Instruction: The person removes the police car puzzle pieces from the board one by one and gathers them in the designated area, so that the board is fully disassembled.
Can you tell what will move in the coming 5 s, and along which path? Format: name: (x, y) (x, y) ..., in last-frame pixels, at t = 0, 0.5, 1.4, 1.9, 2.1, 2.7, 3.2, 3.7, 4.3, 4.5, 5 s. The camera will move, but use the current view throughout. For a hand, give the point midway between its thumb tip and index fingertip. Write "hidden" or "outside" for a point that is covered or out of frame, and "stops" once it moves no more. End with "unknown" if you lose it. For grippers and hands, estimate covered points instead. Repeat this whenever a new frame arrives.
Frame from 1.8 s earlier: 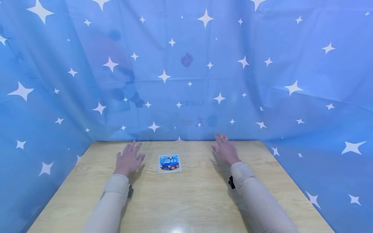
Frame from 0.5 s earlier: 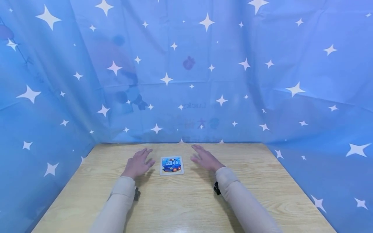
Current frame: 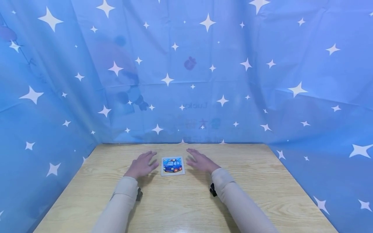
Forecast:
left hand: (162, 158) (164, 161) (168, 164) stops
right hand: (191, 156) (186, 160) (184, 164) (183, 164) (183, 164) (183, 165) (184, 159) stops

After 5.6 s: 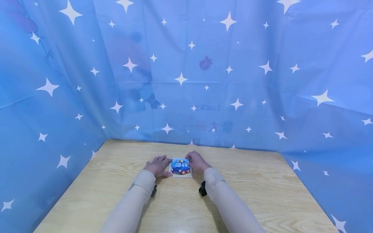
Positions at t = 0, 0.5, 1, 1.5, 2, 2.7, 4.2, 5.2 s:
light blue corner puzzle piece: (186, 161) (186, 161) (186, 161) (186, 161) (187, 161) (187, 161) (197, 163) (206, 161)
right hand: (191, 162) (191, 162) (191, 162) (191, 162) (191, 161) (191, 162) (202, 162) (211, 162)

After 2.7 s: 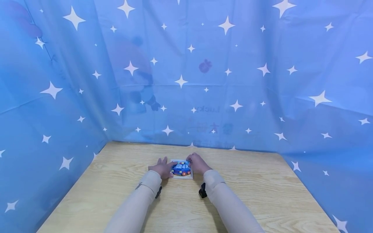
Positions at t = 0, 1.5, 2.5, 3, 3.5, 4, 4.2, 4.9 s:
light blue corner puzzle piece: (188, 162) (197, 164) (206, 162) (209, 163) (214, 163) (217, 162) (220, 163) (227, 164)
right hand: (192, 163) (202, 163) (212, 163) (216, 163) (220, 163) (224, 163) (227, 163) (233, 164)

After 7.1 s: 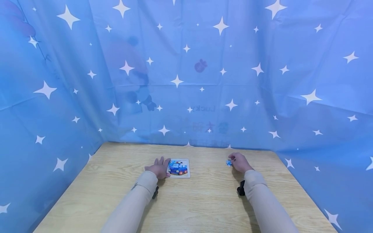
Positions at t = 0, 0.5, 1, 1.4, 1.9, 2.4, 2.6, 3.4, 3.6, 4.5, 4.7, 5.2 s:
right hand: (235, 160) (220, 156) (204, 159) (197, 163) (193, 164) (188, 163) (188, 163) (185, 162) stops

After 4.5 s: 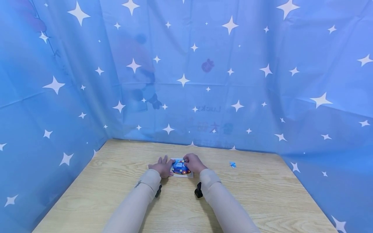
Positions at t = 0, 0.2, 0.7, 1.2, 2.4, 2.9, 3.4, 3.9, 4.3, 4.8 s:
blue puzzle piece with police siren: (182, 161) (182, 161) (182, 161) (182, 161) (182, 161) (183, 160) (185, 160) (189, 160) (192, 160) (195, 161)
right hand: (188, 162) (187, 162) (187, 162) (187, 161) (187, 161) (189, 161) (192, 161) (195, 161) (198, 161) (201, 162)

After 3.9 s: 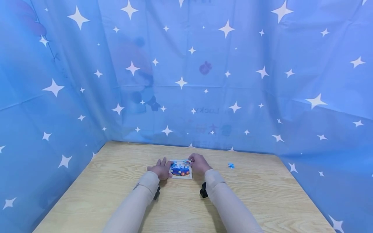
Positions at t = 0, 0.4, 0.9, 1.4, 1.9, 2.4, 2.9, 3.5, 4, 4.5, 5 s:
blue puzzle piece with police siren: (187, 162) (190, 162) (193, 162) (198, 161) (201, 162) (208, 162) (213, 162) (216, 163) stops
right hand: (194, 162) (197, 162) (200, 163) (204, 163) (208, 162) (215, 162) (220, 163) (223, 164) (224, 164) (225, 161) (212, 160)

